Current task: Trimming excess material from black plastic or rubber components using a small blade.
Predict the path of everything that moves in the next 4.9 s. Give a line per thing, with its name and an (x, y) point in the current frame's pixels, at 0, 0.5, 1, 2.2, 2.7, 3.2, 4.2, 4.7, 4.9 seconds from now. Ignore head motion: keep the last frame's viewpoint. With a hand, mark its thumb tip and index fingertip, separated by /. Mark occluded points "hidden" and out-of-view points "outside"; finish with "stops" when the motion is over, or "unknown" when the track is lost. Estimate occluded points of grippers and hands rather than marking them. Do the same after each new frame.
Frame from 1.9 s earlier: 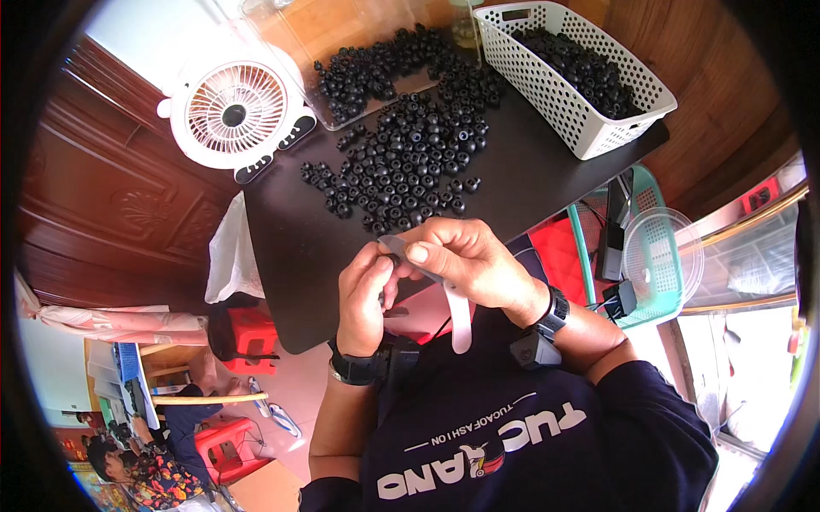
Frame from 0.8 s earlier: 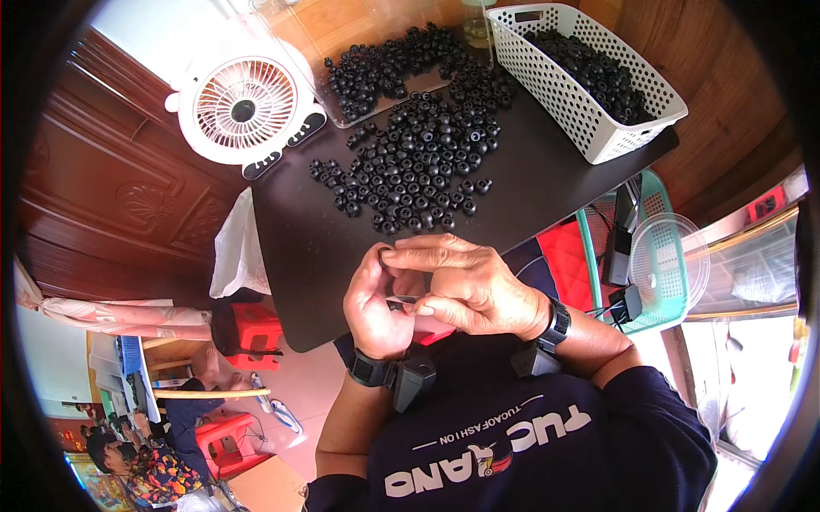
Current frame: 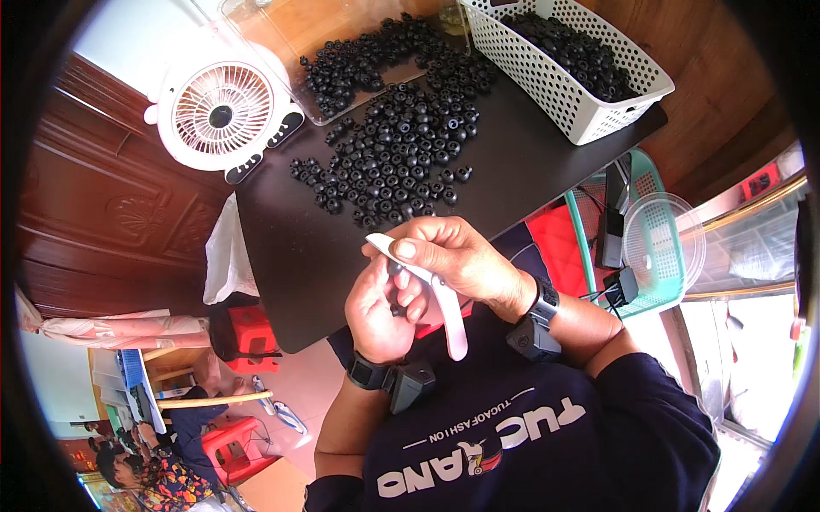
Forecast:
small folding knife with pale pink handle: (437, 284) (432, 289) (440, 285) (434, 286) (423, 295) (391, 297) (481, 221) stops
black plastic bead: (393, 268) (397, 274) (400, 268) (400, 268) (371, 262) (362, 259) hidden hidden hidden
handful of black plastic beads: (397, 308) (404, 308) (402, 308) (409, 306) (383, 302) (377, 302) hidden hidden hidden
left hand: (368, 253)/(394, 277) (371, 257)/(398, 278) (369, 253)/(397, 279) (373, 254)/(401, 277) (350, 255)/(379, 259) (336, 256)/(357, 259) (307, 219)/(312, 212) (338, 211)/(325, 203) (333, 204)/(323, 203)
right hand: (402, 247)/(382, 256) (400, 246)/(384, 263) (407, 242)/(402, 267) (409, 241)/(407, 270) (404, 291)/(403, 293) (399, 308)/(403, 293) (462, 179)/(456, 193) (462, 185)/(456, 194) (461, 186)/(454, 195)

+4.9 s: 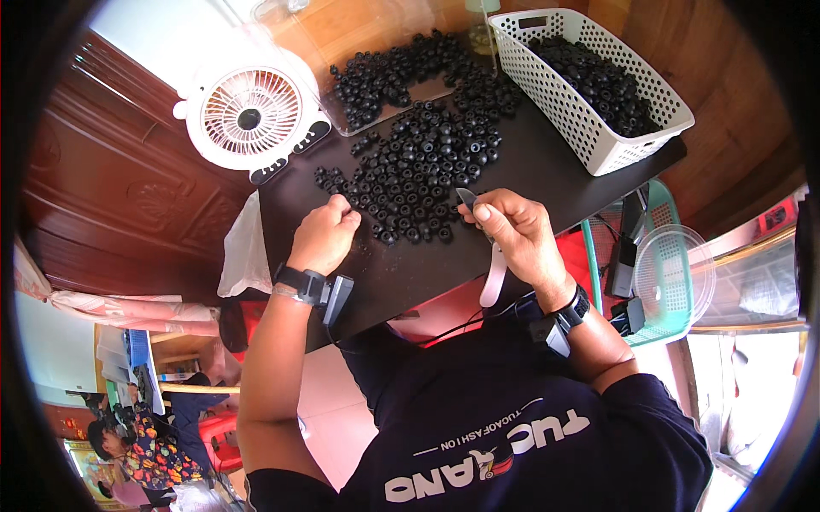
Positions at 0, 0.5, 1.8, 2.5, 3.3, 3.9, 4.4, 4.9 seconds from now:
small folding knife with pale pink handle: (496, 248) (457, 284) (448, 291) (435, 315) (450, 298) stops
handful of black plastic beads: hidden (380, 300) (392, 299) (389, 307) (405, 312) (410, 311) stops
black plastic bead: hidden (397, 249) (395, 265) (384, 263) (412, 280) (418, 277) stops
left hand: (355, 214)/(345, 212) (380, 245)/(400, 243) (376, 260)/(407, 272) (366, 258)/(390, 263) (392, 264)/(409, 293) (396, 264)/(414, 291) stops
right hand: (479, 210)/(472, 218) (438, 235)/(420, 251) (428, 251)/(411, 267) (413, 310)/(421, 308) (421, 257)/(398, 266) (427, 252)/(413, 274) (420, 263)/(413, 282) (427, 256)/(421, 280)

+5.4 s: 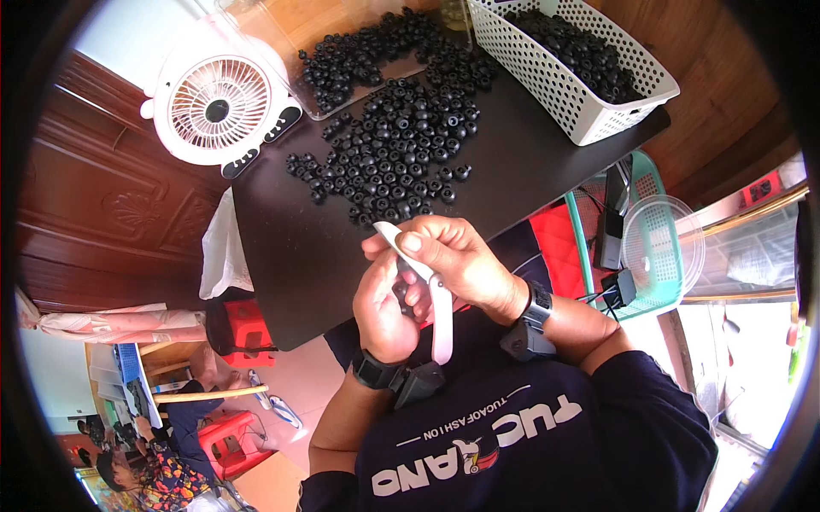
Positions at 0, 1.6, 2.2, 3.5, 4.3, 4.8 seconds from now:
small folding knife with pale pink handle: (436, 282) (431, 292) (501, 188) (510, 208) (504, 203) (504, 203)
handful of black plastic beads: (402, 298) (373, 290) (371, 117) hidden hidden hidden
black plastic bead: (402, 265) (369, 260) (375, 87) hidden hidden hidden
left hand: (379, 252)/(400, 276) (349, 247)/(376, 264) (366, 61)/(385, 82) (268, 221)/(266, 213) (309, 172)/(300, 165) (312, 180)/(303, 173)
right hand: (409, 238)/(391, 258) (408, 263)/(403, 285) (483, 147)/(477, 162) (484, 171)/(485, 173) (483, 163)/(482, 168) (482, 163)/(483, 167)

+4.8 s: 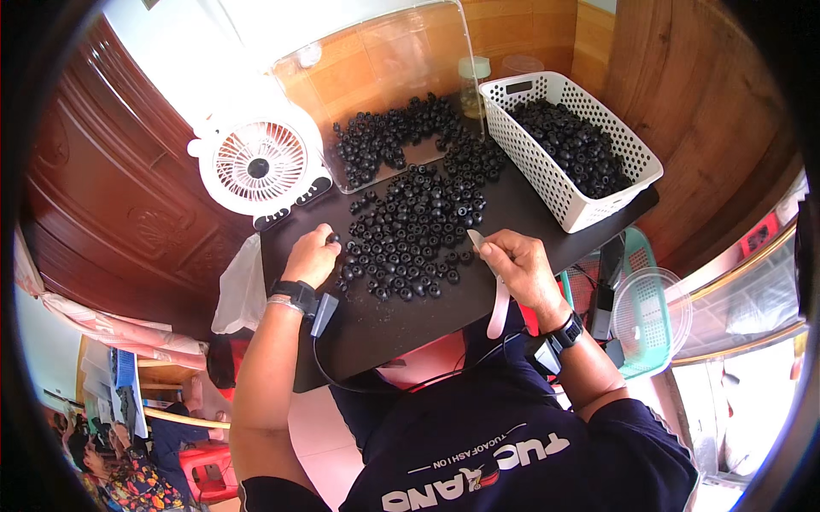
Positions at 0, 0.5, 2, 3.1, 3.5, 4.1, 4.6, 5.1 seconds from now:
small folding knife with pale pink handle: (500, 283) (502, 281) (442, 325) (435, 347) stops
black plastic bead: (333, 238) (327, 235) (396, 300) (401, 327) stops
left hand: (336, 246)/(328, 238) (332, 246)/(329, 249) (390, 302)/(407, 284) (386, 316)/(404, 335) (386, 313)/(400, 336) stops
right hand: (483, 249)/(485, 251) (485, 246)/(485, 250) (425, 286)/(413, 306) (419, 314)/(398, 323) (415, 315)/(402, 332) (415, 312)/(392, 318) (408, 316)/(393, 330) (412, 314)/(388, 317)

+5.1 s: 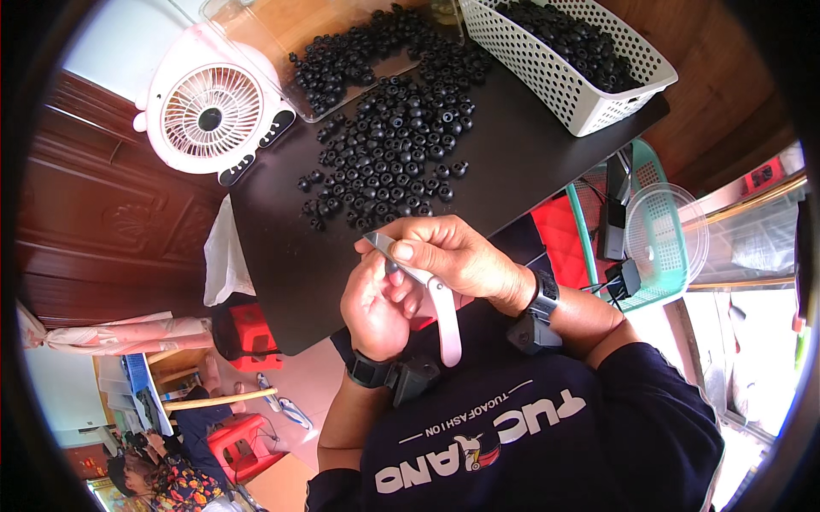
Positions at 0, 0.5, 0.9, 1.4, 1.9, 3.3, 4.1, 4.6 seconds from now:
small folding knife with pale pink handle: (434, 285) (437, 285) (436, 289) (406, 297) (449, 264) (437, 259) (430, 269) (438, 277)
black plastic bead: (391, 268) (395, 266) (393, 269) (369, 260) (299, 258) hidden hidden hidden
black plastic bead: hidden hidden hidden hidden hidden (325, 231) (376, 232) (381, 246)
left hand: (366, 252)/(388, 277) (370, 251)/(392, 278) (370, 254)/(392, 277) (349, 254)/(376, 245) (278, 258)/(303, 246) (310, 221)/(330, 232) (380, 232)/(390, 225) (381, 249)/(392, 231)
right hand: (399, 247)/(372, 254) (405, 245)/(378, 254) (401, 250)/(373, 253) (397, 298)/(409, 290) (429, 229)/(426, 244) (412, 206)/(388, 220) (402, 215)/(398, 242) (410, 231)/(393, 245)

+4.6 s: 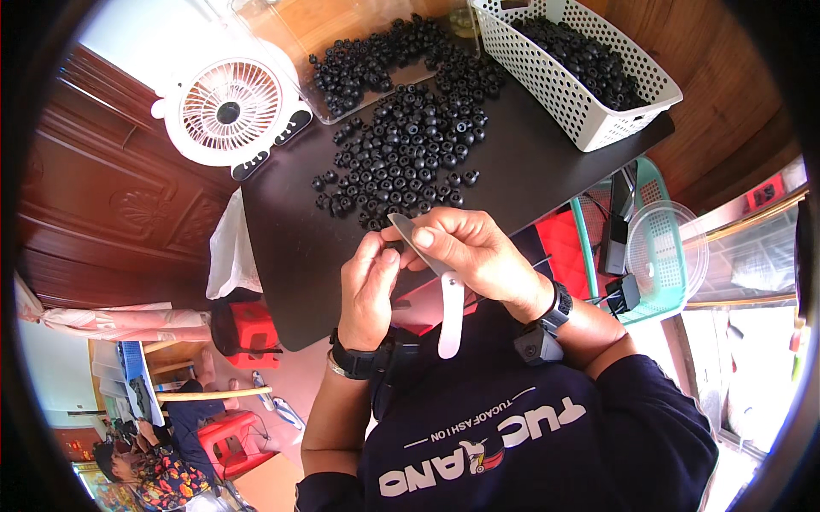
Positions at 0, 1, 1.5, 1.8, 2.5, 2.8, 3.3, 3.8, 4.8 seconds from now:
small folding knife with pale pink handle: (448, 278) (452, 280) (448, 287) (447, 289) (448, 281) (447, 286) (448, 290) (443, 292) (487, 248)
black plastic bead: (393, 247) (397, 263) (406, 270) (406, 272) (407, 267) (407, 269) (410, 273) (411, 274) hidden
left hand: (393, 249)/(405, 233) (377, 254)/(402, 275) (386, 255)/(404, 285) (388, 256)/(407, 286) (389, 256)/(409, 281) (388, 255)/(405, 281) (392, 258)/(409, 284) (393, 259)/(414, 284) (375, 234)/(363, 216)
right hand: (424, 232)/(406, 245) (432, 242)/(404, 251) (420, 247)/(398, 262) (418, 250)/(395, 265) (428, 236)/(406, 256) (422, 246)/(394, 257) (420, 250)/(391, 258) (417, 253)/(395, 263) (472, 193)/(453, 210)

